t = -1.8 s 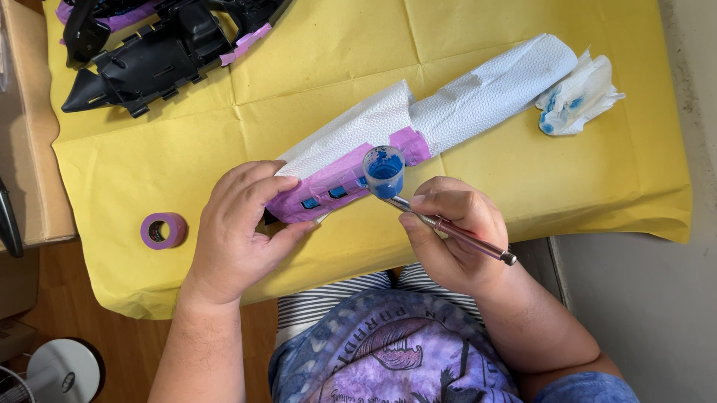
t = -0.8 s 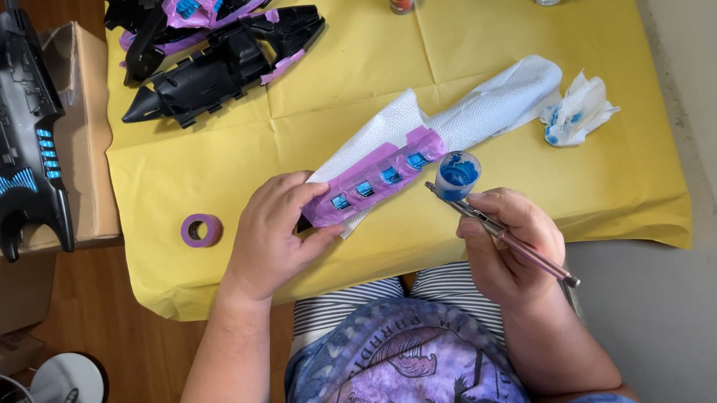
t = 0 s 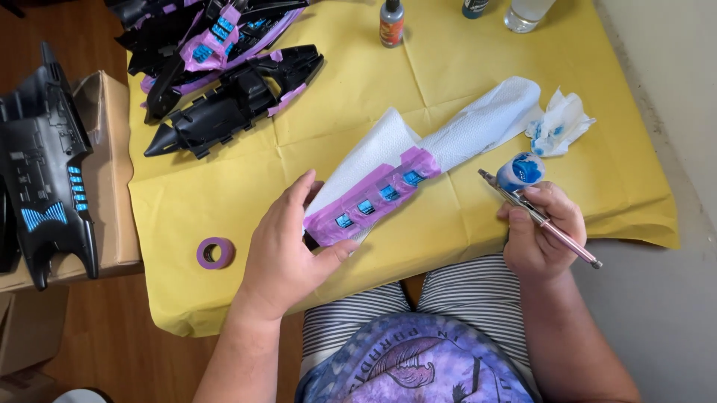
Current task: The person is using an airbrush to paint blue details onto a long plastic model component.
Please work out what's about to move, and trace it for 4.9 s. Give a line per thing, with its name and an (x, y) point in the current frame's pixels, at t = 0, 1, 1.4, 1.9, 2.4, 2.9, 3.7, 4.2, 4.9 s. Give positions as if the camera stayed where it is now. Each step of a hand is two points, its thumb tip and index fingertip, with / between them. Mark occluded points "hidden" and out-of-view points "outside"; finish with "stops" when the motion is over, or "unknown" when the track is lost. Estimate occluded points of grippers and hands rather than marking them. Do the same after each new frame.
long model part masked with purple tape and paper towel: (414, 160) (422, 172) (372, 114) (118, 115) (85, 111) (98, 98) (417, 95) (447, 152) (440, 159)
airbrush with blue paint cup: (536, 215) (564, 202) (571, 198) (554, 178) (542, 177) (543, 177) (590, 201) (531, 232) (506, 230)
left hand: (355, 242)/(313, 174) (369, 245)/(347, 206) (382, 231)/(347, 197) (308, 137)/(266, 137) (265, 115)/(226, 139) (277, 113)/(226, 134) (407, 221)/(360, 171) (393, 247)/(364, 191) (372, 239)/(361, 179)
right hand: (519, 205)/(526, 195) (550, 199)/(559, 186) (558, 194)/(571, 181) (552, 185)/(559, 168) (552, 182)/(529, 198) (554, 182)/(538, 178) (572, 193)/(587, 177) (512, 221)/(517, 205) (490, 218)/(491, 210)

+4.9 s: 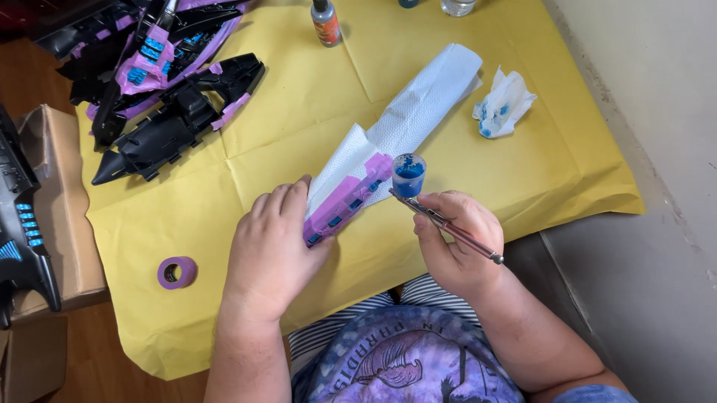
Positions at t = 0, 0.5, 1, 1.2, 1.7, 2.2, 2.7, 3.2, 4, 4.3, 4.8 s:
long model part masked with purple tape and paper towel: (381, 154) (379, 156) (379, 155) (379, 156) (379, 156) (380, 155) (379, 156) (380, 156) (381, 138) stops
airbrush with blue paint cup: (439, 221) (428, 224) (427, 225) (430, 225) (429, 227) (432, 226) (428, 230) (429, 229) (422, 235) stops
left hand: (324, 242)/(304, 184) (327, 243)/(306, 188) (329, 242)/(306, 189) (328, 243)/(306, 189) (329, 242)/(307, 189) (329, 242)/(307, 190) (328, 243)/(306, 190) (328, 243)/(306, 191) (337, 233)/(306, 179) stops
right hand: (423, 210)/(423, 202) (408, 215)/(412, 206) (409, 216)/(417, 213) (410, 216)/(418, 212) (410, 214)/(418, 211) (411, 213)/(419, 211) (409, 217)/(419, 216) (407, 217)/(417, 214) (400, 224)/(402, 213) (401, 222)/(407, 219) (401, 223)/(408, 219)

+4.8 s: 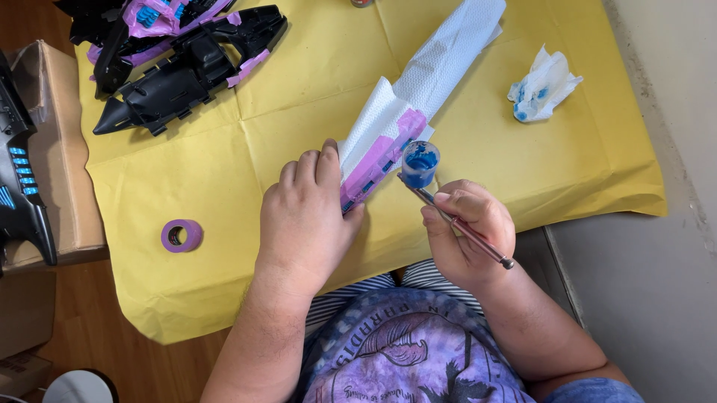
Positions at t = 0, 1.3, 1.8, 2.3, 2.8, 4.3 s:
airbrush with blue paint cup: (450, 217) (449, 216) (468, 217) (461, 212) (461, 204) (462, 225)
left hand: (354, 210)/(329, 149) (356, 210)/(329, 149) (374, 215)/(335, 187) (373, 214)/(335, 195) (374, 215)/(337, 188) (369, 216)/(321, 172)
right hand: (429, 202)/(438, 199) (428, 201)/(438, 198) (445, 206)/(452, 195) (438, 201)/(445, 185) (439, 197)/(445, 178) (442, 220)/(451, 200)

